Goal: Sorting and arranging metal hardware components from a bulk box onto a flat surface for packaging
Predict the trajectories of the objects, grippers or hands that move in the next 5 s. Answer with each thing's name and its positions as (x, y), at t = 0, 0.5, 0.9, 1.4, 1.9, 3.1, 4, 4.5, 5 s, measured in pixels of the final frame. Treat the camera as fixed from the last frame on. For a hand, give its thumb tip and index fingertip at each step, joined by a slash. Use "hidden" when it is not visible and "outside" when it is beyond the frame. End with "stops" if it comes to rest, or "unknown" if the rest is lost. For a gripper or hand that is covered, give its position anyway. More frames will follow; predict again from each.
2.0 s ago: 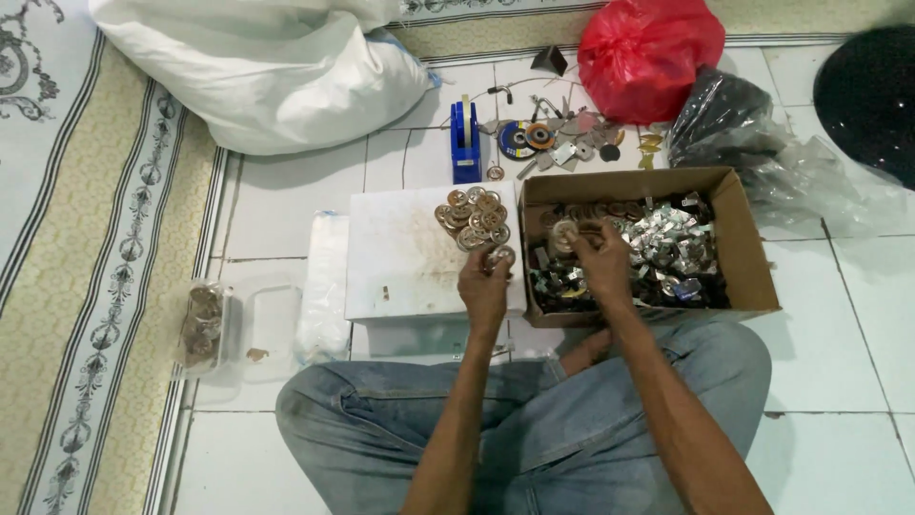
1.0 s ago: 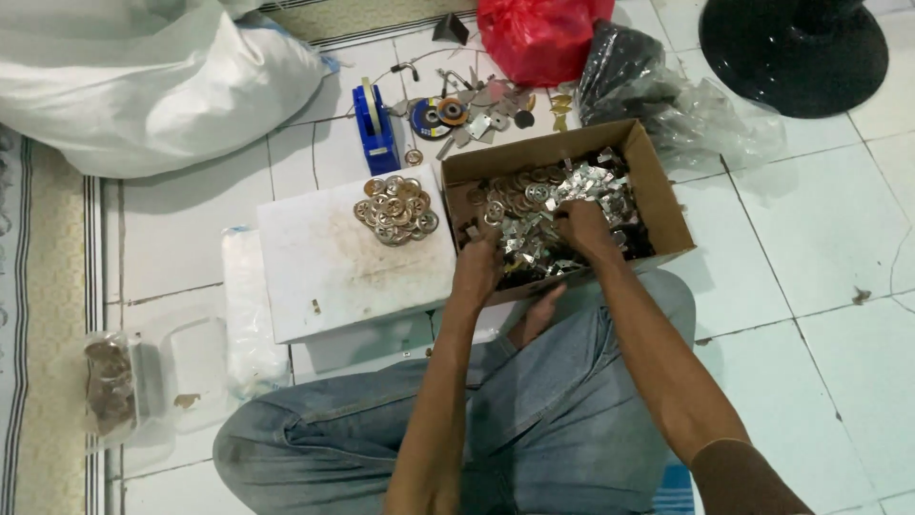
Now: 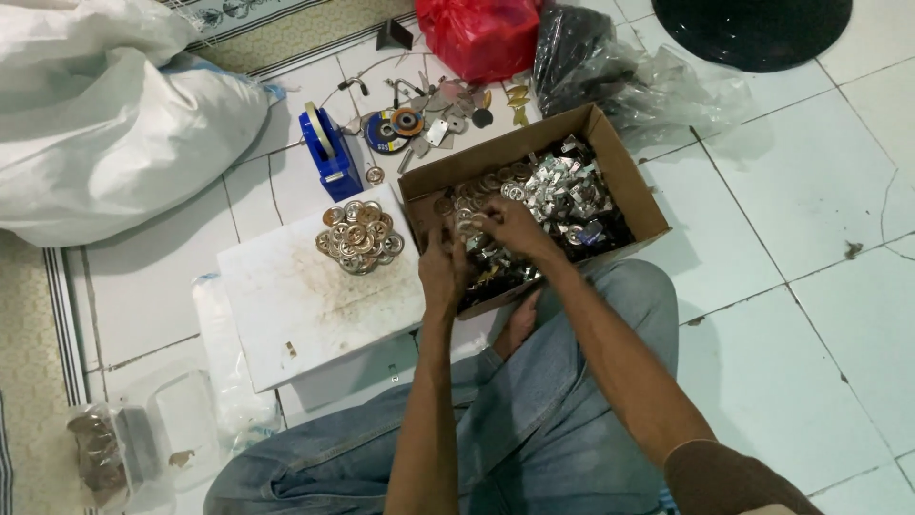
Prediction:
round metal disc: hidden (432, 244) (323, 258) (315, 280) (315, 280) hidden hidden hidden hidden
round metal disc: (470, 222) (459, 225) (387, 257) (378, 265) (378, 265) hidden hidden hidden hidden
left hand: (458, 242)/(446, 233) (434, 249)/(429, 239) (335, 271)/(330, 263) (319, 298)/(312, 291) (412, 326)/(412, 314) (347, 314)/(323, 285) (341, 314)/(323, 285) (313, 359)/(312, 344) (238, 435)/(245, 430)
right hand: (477, 222)/(480, 217) (472, 221)/(476, 211) (393, 253)/(392, 242) (446, 251)/(441, 237) (473, 269)/(475, 266) (352, 304)/(344, 275) (345, 302)/(338, 266) (326, 322)/(315, 301) (246, 438)/(211, 443)

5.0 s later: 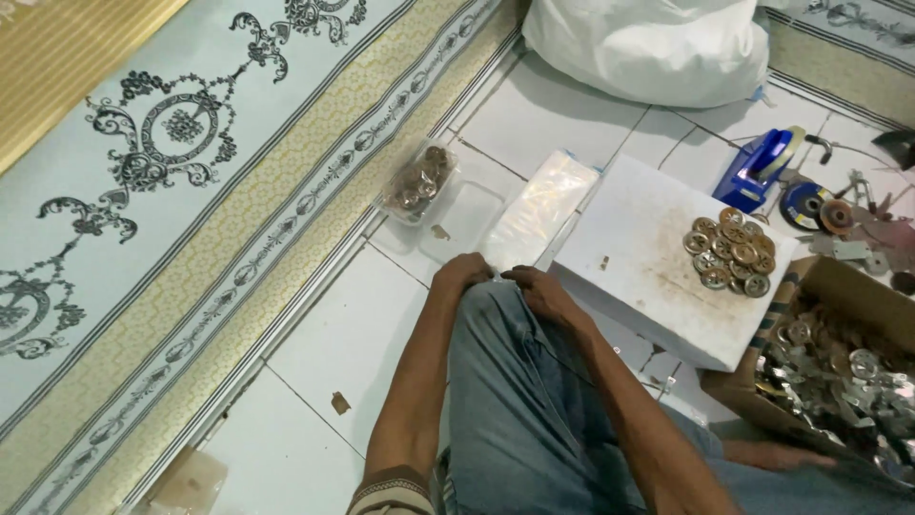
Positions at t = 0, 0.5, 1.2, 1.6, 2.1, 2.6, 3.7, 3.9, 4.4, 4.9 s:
clear plastic bag: hidden hidden hidden (488, 258) (683, 327) (828, 352) (623, 262) (631, 281) (647, 277) (656, 274)
left hand: (488, 279)/(490, 280) (481, 259)/(493, 254) (479, 268)/(476, 268) (467, 255)/(465, 252) (677, 287)/(674, 294) (667, 382)/(662, 379) (569, 281)/(566, 287) (592, 294)/(589, 302) (645, 312)/(637, 336) (697, 314)/(695, 297)
right hand: (524, 293)/(499, 270) (512, 273)/(503, 257) (508, 276)/(513, 262) (514, 278)/(512, 270) (733, 343)/(711, 271) (866, 366)/(868, 359) (765, 281)/(772, 256) (682, 324)/(658, 325) (686, 351)/(681, 342) (690, 304)/(691, 305)

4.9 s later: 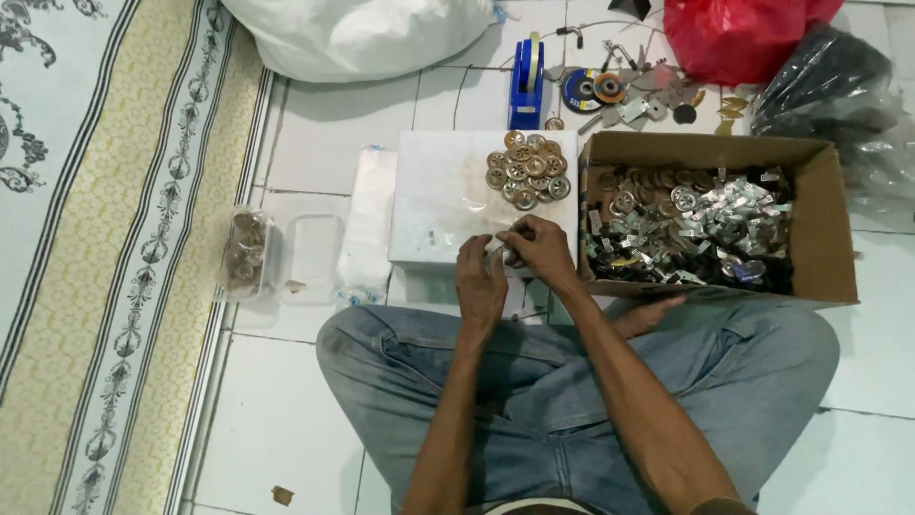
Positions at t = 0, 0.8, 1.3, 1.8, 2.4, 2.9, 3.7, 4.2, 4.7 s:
clear plastic bag: (457, 229) (450, 225) (442, 226) (437, 221) (434, 226) (440, 220) (451, 215) (439, 218) (438, 218)
round metal disc: (559, 187) (559, 187) (559, 187) (559, 187) (559, 187) (559, 187) (559, 187) (546, 183) (543, 203)
left hand: (497, 248)/(491, 234) (490, 233)/(490, 233) (498, 235)/(478, 225) (475, 233)/(476, 230) (467, 238)/(458, 233) (485, 237)/(466, 224) (472, 222)/(471, 220) (478, 217)/(478, 216) (483, 213)/(484, 209)
right hand: (504, 238)/(509, 238) (517, 226)/(521, 220) (506, 254)/(489, 231) (506, 231)/(497, 215) (486, 232)/(486, 230) (501, 223)/(500, 228) (552, 193)/(551, 190) (546, 198)/(543, 176) (541, 202)/(547, 202)

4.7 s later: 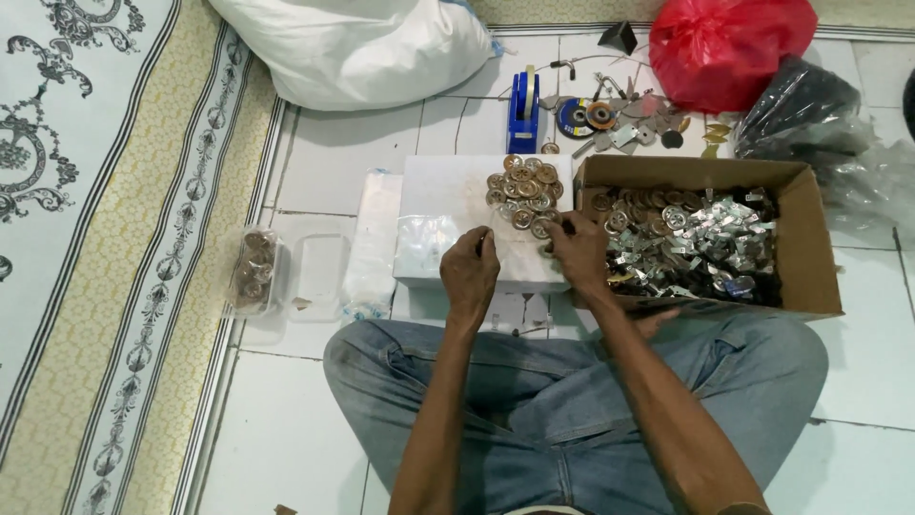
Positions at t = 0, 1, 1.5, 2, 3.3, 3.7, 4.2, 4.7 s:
clear plastic bag: (443, 240) (453, 236) (451, 244) (467, 252) (453, 247) (455, 251) (452, 253) (448, 241)
round metal disc: (543, 226) (533, 221) (517, 232) hidden (442, 256) (444, 259) (444, 262) hidden
round metal disc: hidden hidden hidden hidden (565, 220) (530, 238) (519, 242) hidden
left hand: (487, 235)/(487, 231) (500, 231)/(501, 227) (499, 235)/(500, 231) (449, 220)/(455, 218) (497, 235)/(501, 233) (505, 238)/(508, 237) (500, 243)/(503, 240) (428, 198)/(435, 196)
right hand: (542, 225)/(547, 224) (552, 222)/(549, 220) (517, 227)/(508, 219) (551, 191)/(546, 180) (559, 216)/(561, 215) (545, 231)/(540, 229) (528, 243)/(521, 231) (563, 228)/(562, 225)

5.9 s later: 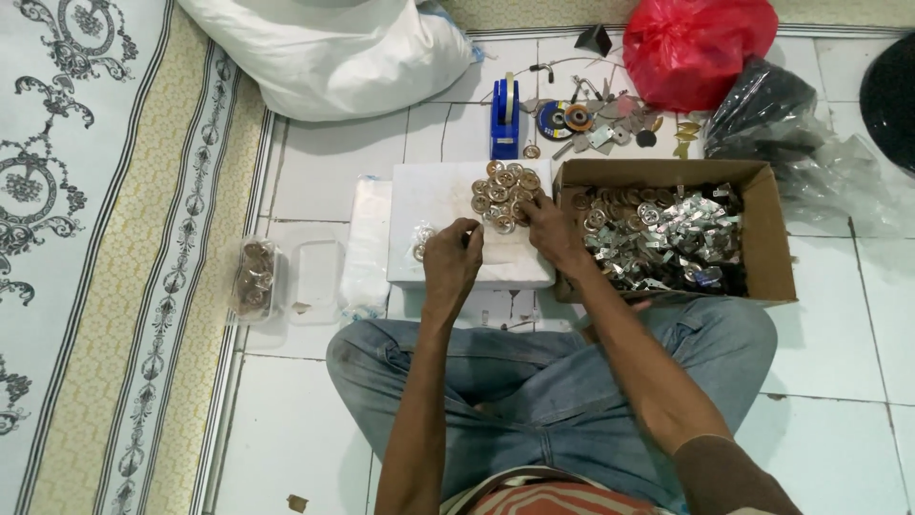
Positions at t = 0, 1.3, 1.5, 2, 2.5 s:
round metal disc: (523, 213) (514, 230) (500, 235) (482, 231) hidden
left hand: (478, 230)/(482, 230) (479, 226)/(481, 226) (482, 231)/(485, 229) (468, 228)/(471, 228) (418, 196)/(425, 198)
right hand: (523, 217)/(516, 206) (524, 232)/(526, 227) (509, 235)/(510, 233) (485, 233)/(477, 230) (457, 231)/(449, 212)

